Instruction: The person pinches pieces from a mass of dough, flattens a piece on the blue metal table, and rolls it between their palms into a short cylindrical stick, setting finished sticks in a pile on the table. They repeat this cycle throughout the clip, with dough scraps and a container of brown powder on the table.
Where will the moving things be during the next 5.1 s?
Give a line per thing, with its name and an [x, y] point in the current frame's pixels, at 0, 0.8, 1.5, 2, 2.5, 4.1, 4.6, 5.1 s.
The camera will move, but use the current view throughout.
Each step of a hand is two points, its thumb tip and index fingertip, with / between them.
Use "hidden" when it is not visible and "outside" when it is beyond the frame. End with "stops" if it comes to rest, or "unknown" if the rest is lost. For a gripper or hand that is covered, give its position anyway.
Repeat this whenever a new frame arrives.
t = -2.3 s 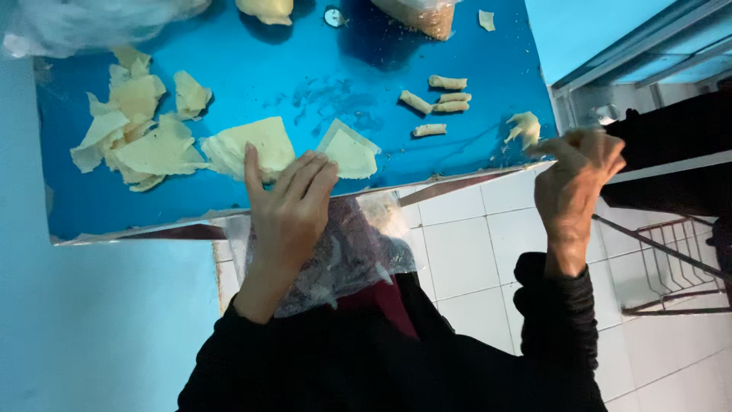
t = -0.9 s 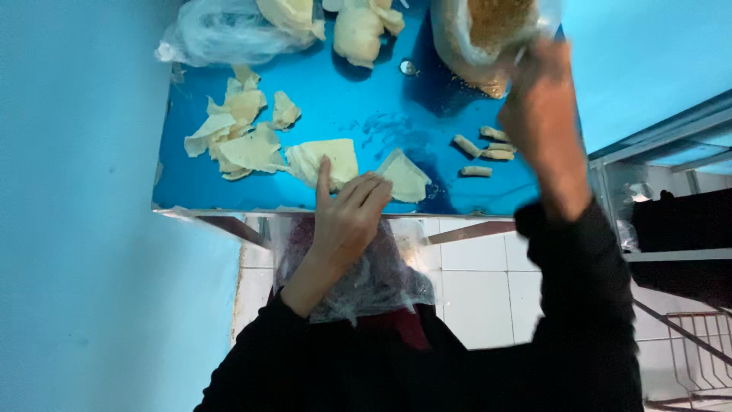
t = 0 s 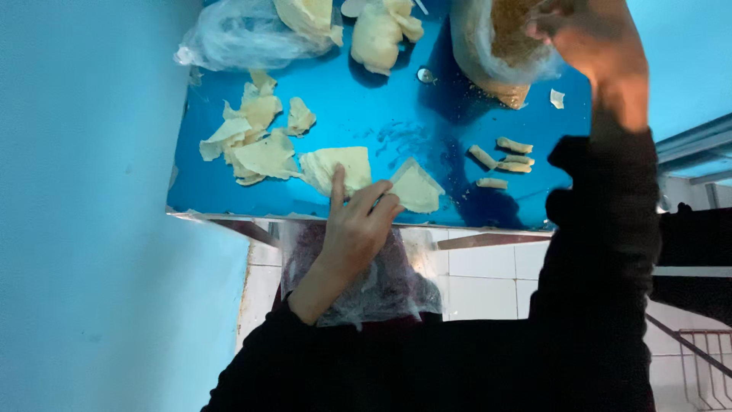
pale yellow pastry wrapper: [415, 189] [411, 187] [411, 187] [414, 188] [414, 187] [500, 161] stops
left hand: [400, 209]/[392, 201] [397, 205]/[390, 202] [400, 211]/[408, 201] [398, 185]/[404, 188] [397, 183]/[401, 188] [402, 221]/[393, 189] [394, 213]/[383, 195] [391, 193]/[383, 190]
right hand: [507, 64]/[515, 15] [434, 210]/[435, 176] [434, 205]/[438, 170] [422, 192]/[419, 126] [424, 193]/[425, 139] [512, 152]/[514, 121] unknown

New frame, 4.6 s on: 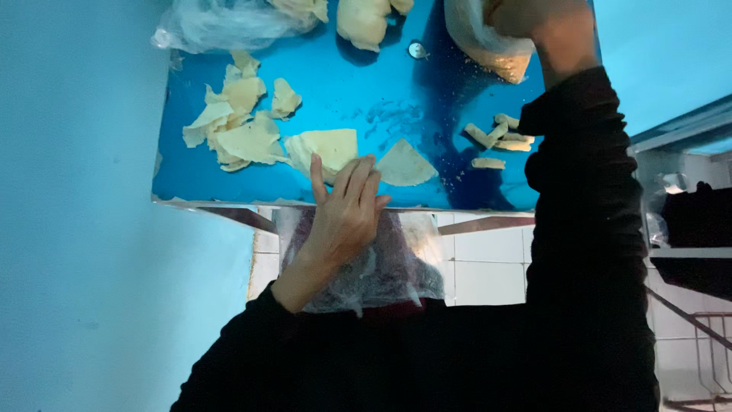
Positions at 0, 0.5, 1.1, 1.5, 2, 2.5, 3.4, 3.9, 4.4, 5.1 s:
thin translucent pastry wrapper: [405, 166] [405, 166] [401, 163] [409, 164] [405, 159] [406, 161] [403, 155] [403, 140] [434, 124] [482, 99]
left hand: [386, 194]/[374, 175] [382, 172]/[373, 170] [381, 171]/[374, 168] [388, 162]/[383, 160] [387, 175]/[398, 170] [392, 153]/[396, 151] [389, 157]/[395, 148] [406, 161]/[394, 115] [317, 171]/[313, 157] [326, 175]/[333, 163]

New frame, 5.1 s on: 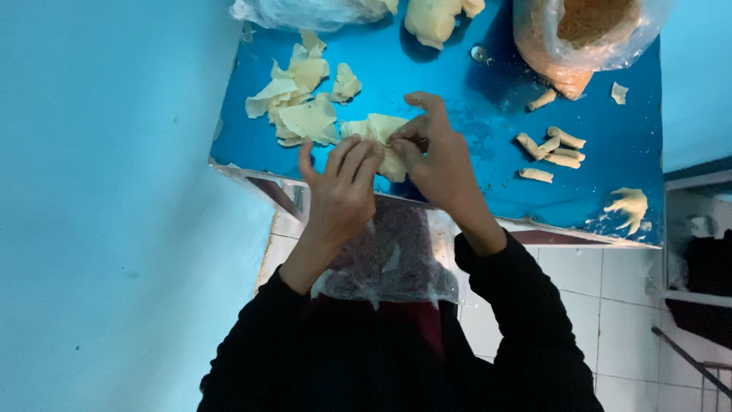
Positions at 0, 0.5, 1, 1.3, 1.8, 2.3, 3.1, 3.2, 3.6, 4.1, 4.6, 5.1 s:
thin pale pastry wrapper: [389, 140] [513, 88] [456, 183] stops
left hand: [367, 167]/[376, 156] [367, 162]/[374, 154] [429, 222]/[437, 199] [428, 224]/[439, 197] [433, 219]/[443, 189] [436, 218]/[444, 190] [428, 191]/[420, 175] [431, 192]/[421, 179] [430, 189]/[423, 182] [434, 184]/[427, 179] [434, 197]/[445, 189] [436, 173]/[441, 176]
right hand: [398, 144]/[408, 104] [511, 119]/[523, 97] [594, 248]/[590, 210] [617, 261]/[596, 233] [477, 173]/[457, 148] [574, 139]/[552, 129] [545, 27]/[560, 4] [562, 32]/[577, 10] [449, 182]/[461, 153] [482, 190]/[494, 151] [479, 195]/[488, 146] [455, 184]/[459, 131]

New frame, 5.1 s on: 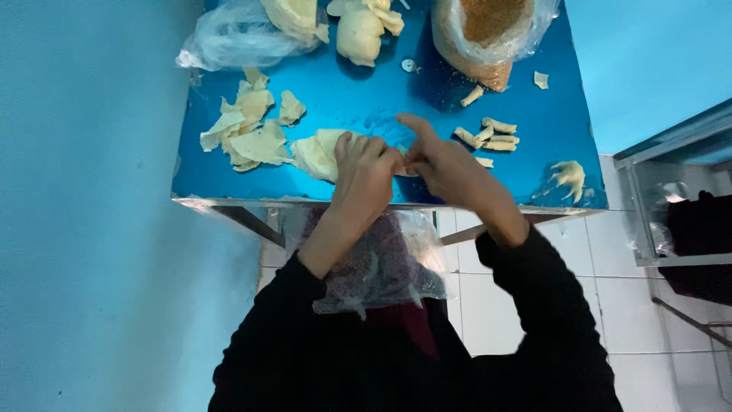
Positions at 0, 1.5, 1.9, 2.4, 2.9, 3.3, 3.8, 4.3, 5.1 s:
thin pale pastry wrapper: [405, 166] [394, 144] [471, 117] stops
pale yellow pastry wrapper: hidden hidden [345, 148] [406, 104] [399, 157] [447, 66] [427, 105] [399, 176] [406, 179]
thin translucent pastry wrapper: hidden hidden hidden [395, 103] [397, 170] stops
left hand: [390, 164]/[396, 166] [373, 156]/[356, 121] [331, 171]/[331, 159] [341, 167]/[337, 155] [393, 198]/[394, 178] [402, 203]/[398, 179] [411, 209]/[387, 177] [396, 211]/[391, 190] [394, 215]/[390, 192]
right hand: [409, 170]/[401, 118] [413, 148]/[405, 109] [411, 147]/[411, 102] [423, 102]/[431, 71] [417, 163]/[413, 137] [458, 95]/[472, 70] [442, 125]/[449, 106] [437, 192]/[432, 170] [486, 185]/[449, 170]

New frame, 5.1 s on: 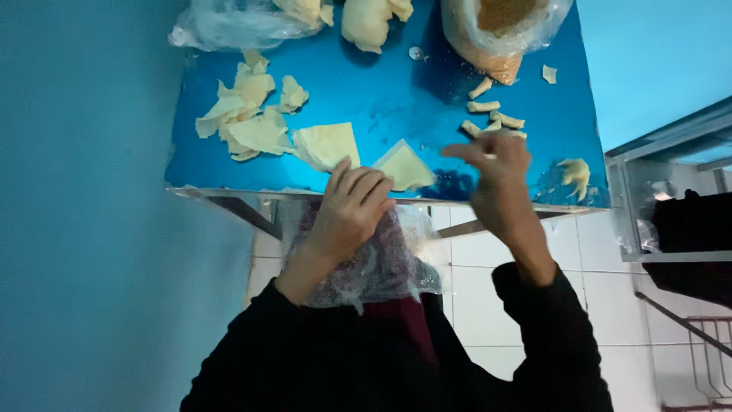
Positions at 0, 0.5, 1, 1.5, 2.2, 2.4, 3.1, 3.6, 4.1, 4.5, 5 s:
left hand: [394, 204]/[390, 180] [396, 199]/[392, 182] [389, 181]/[386, 172] [387, 180]/[378, 169] [396, 179]/[397, 160] [386, 176]/[395, 156] [385, 174]/[385, 163] [378, 160]/[380, 150] [381, 180]/[391, 165] [384, 186]/[394, 172] [382, 187]/[394, 182]
right hand: [492, 175]/[454, 158] [443, 149]/[418, 128] [515, 6]/outside [478, 18]/outside [480, 17]/outside [480, 17]/outside [450, 117]/[463, 78] [415, 180]/[416, 155] [439, 182]/[424, 156] [436, 185]/[418, 165] [431, 181]/[435, 151]

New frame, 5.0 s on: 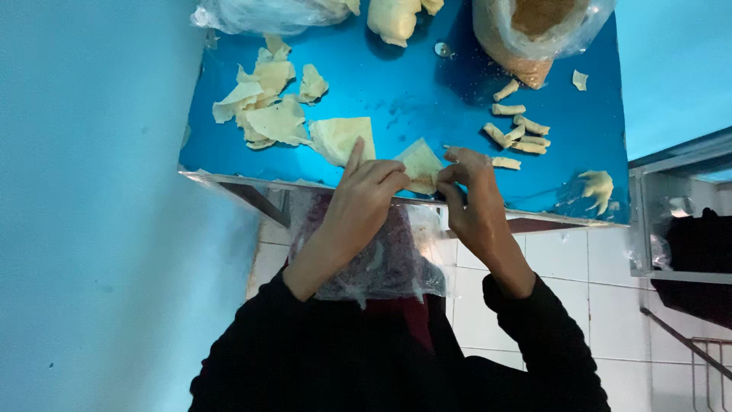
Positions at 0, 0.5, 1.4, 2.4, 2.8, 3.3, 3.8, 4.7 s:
left hand: [392, 185]/[405, 181] [397, 181]/[406, 184] [397, 171]/[408, 165] [399, 176]/[404, 170] [402, 175]/[406, 176] [404, 170]/[409, 173] [405, 164]/[409, 166] [405, 192]/[400, 180]
right hand: [444, 182]/[451, 152] [437, 185]/[446, 156] [435, 181]/[435, 130] [428, 182]/[432, 143] [428, 184]/[434, 148] [427, 174]/[425, 127] [430, 171]/[426, 128] [444, 174]/[436, 153]

